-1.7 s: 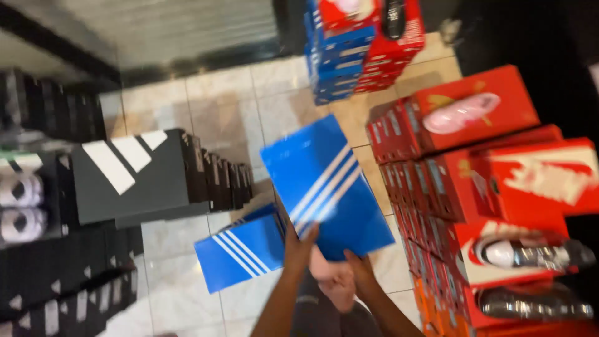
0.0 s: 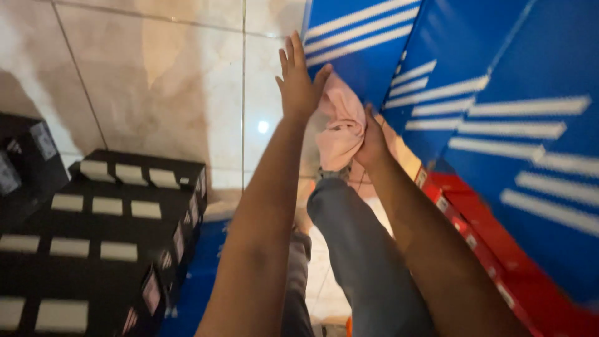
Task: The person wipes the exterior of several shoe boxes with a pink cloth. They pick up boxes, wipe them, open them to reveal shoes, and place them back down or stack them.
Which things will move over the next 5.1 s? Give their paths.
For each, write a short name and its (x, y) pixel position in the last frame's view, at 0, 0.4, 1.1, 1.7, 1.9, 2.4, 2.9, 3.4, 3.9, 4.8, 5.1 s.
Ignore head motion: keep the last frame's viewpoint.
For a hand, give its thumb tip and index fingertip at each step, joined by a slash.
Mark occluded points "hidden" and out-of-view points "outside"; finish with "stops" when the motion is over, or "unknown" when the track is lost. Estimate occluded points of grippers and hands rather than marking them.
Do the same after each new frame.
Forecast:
pink cloth: (341, 126) (362, 291) outside outside outside outside hidden hidden outside outside outside
blue Adidas shoe box: (356, 47) (337, 36) stops
left hand: (331, 67)/(294, 35) outside outside outside/(119, 332) outside outside outside outside outside unknown
right hand: (367, 104)/(341, 99) (386, 271)/(357, 253) outside outside outside outside outside outside outside outside outside

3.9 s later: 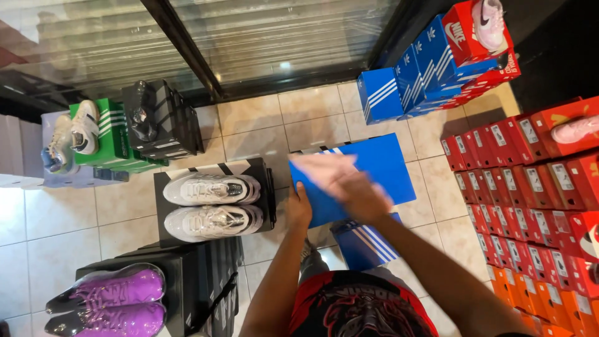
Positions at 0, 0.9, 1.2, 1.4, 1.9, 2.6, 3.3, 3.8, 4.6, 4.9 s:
pink cloth: (328, 172) (353, 152) (295, 158) (347, 142) (368, 119) (398, 212) (323, 254) (295, 194) (310, 253) (378, 250)
left hand: (298, 181)/(294, 182) (299, 181)/(293, 179) (297, 183)/(291, 180) (298, 182)/(291, 180) (296, 181)/(284, 173) (292, 181)/(282, 174) (325, 244)/(326, 224) (282, 178)/(288, 191) (302, 243)/(299, 248) (375, 249)/(364, 237)
right hand: (345, 191)/(337, 176) (325, 152)/(335, 146) (306, 159)/(304, 155) (343, 154)/(342, 136) (370, 149)/(368, 131) (390, 206)/(393, 197) (312, 236)/(304, 230) (353, 204)/(371, 169) (403, 198)/(408, 179) (383, 261)/(381, 229)

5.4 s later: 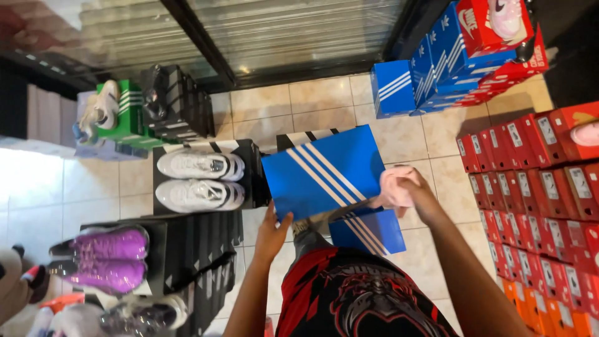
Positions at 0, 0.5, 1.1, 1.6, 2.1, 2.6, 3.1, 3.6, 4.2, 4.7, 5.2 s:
pink cloth: (395, 189) (375, 182) (343, 205) (284, 230) (290, 229) (418, 197) (369, 184) (426, 249) outside (513, 310) (522, 204)
blue Adidas shoe box: (325, 173) (312, 163) (313, 185) (313, 185) (314, 185) (315, 150) (310, 152) (356, 192) (513, 287) (547, 212) (482, 120)
left hand: (292, 214)/(272, 200) (264, 189)/(255, 173) (260, 230)/(248, 204) (260, 223)/(259, 210) (259, 220)/(259, 207) (254, 176)/(262, 171) (268, 156)/(258, 158) (313, 185)/(303, 180) (523, 237)/(512, 231) (557, 246)/(509, 206) (482, 117)/(450, 103)
right hand: (393, 181)/(393, 166) (376, 176)/(377, 174) (354, 218)/(344, 201) (294, 250)/(284, 245) (290, 233)/(290, 231) (404, 187)/(408, 195) (366, 159)/(360, 172) (417, 230)/(406, 231) outside (526, 266)/(495, 285) (538, 191)/(518, 214)

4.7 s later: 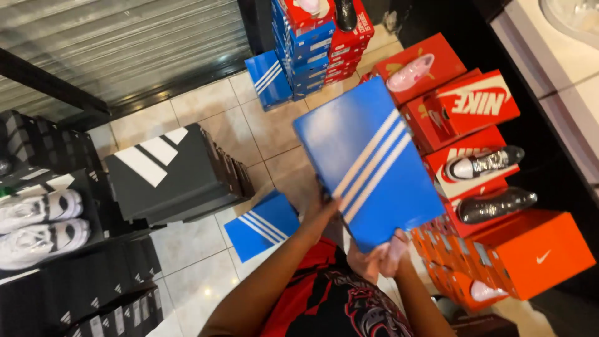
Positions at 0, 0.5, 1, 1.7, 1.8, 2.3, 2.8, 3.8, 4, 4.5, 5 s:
pink cloth: (379, 259) (363, 162) (315, 128) (296, 111) (299, 122) (295, 99) (314, 133) (298, 207) (309, 212) (342, 214) (280, 150)
blue Adidas shoe box: (369, 164) (302, 88) (278, 83) (270, 69) (272, 73) (267, 68) stops
blue Adidas shoe box: (263, 227) (263, 227) (263, 227) (263, 227) (263, 227) (263, 227) (263, 227) (269, 219) (275, 223) (292, 227) (212, 179)
left hand: (338, 196)/(317, 170) (273, 95)/(259, 88) (263, 93)/(256, 95) (254, 74)/(251, 77) (253, 70)/(250, 75) (283, 106)/(279, 105) (308, 130)/(304, 125) (251, 234)/(240, 244) (252, 235)/(241, 242) (246, 235)/(235, 242) (122, 209)/(132, 210)
right hand: (381, 216)/(364, 241) (371, 146)/(363, 172) (319, 109)/(319, 107) (296, 102)/(295, 107) (299, 114)/(297, 116) (294, 85)/(291, 94) (316, 139)/(318, 134) (296, 203)/(301, 204) (308, 211)/(305, 211) (306, 206)/(309, 204) (273, 135)/(271, 149)

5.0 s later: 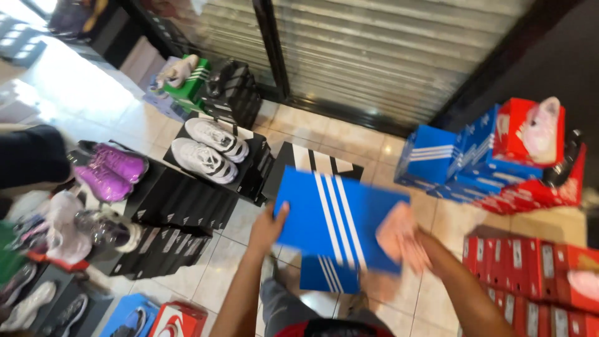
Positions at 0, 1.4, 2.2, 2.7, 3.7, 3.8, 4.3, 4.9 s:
pink cloth: (401, 236) (277, 143) (280, 149) (294, 177) (349, 234) (321, 230) (243, 210) (272, 177)
blue Adidas shoe box: (341, 220) (310, 176) (305, 175) (313, 182) (315, 182) (317, 184) (275, 170) (303, 182)
left hand: (287, 202)/(282, 201) (277, 168)/(278, 161) (273, 169)/(274, 162) (272, 168)/(271, 165) (271, 163)/(272, 163) (273, 166)/(274, 165) (236, 182)/(242, 158) (275, 174)/(278, 172)
right hand: (404, 219)/(394, 229) (268, 157)/(271, 139) (270, 170)/(267, 157) (295, 191)/(288, 179) (334, 233)/(342, 230) (300, 226)/(309, 225) (254, 224)/(253, 219) (314, 211)/(359, 200)

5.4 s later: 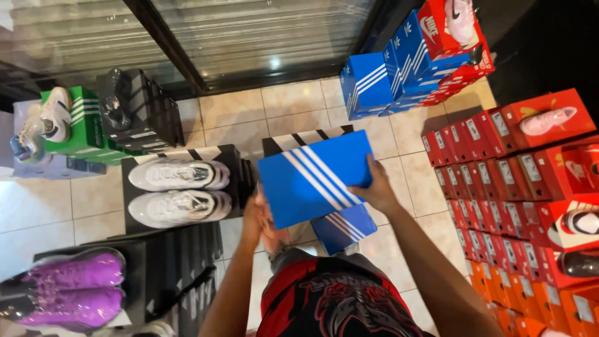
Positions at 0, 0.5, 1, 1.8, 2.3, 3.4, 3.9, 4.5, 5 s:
pink cloth: (269, 229) (265, 233) (269, 228) (267, 228) (323, 231) (323, 245) (330, 243) (375, 166) (369, 171)
blue Adidas shoe box: (317, 179) (318, 173) (321, 176) (334, 178) (344, 197) (326, 192) (332, 196) (311, 149) (303, 150)
left hand: (260, 202)/(261, 201) (273, 194)/(261, 194) (274, 202)/(268, 217) (268, 215)/(271, 200) (305, 223)/(313, 208) (272, 212)/(273, 224) (275, 214)/(278, 219) (265, 172)/(258, 186) (267, 162)/(254, 162)
right hand: (347, 187)/(372, 152) (357, 167)/(369, 146) (365, 166)/(371, 151) (425, 163)/(412, 167) (372, 230)/(375, 192) (345, 254)/(325, 246) (338, 247)/(329, 241) (367, 146)/(369, 138) (359, 147)/(364, 160)

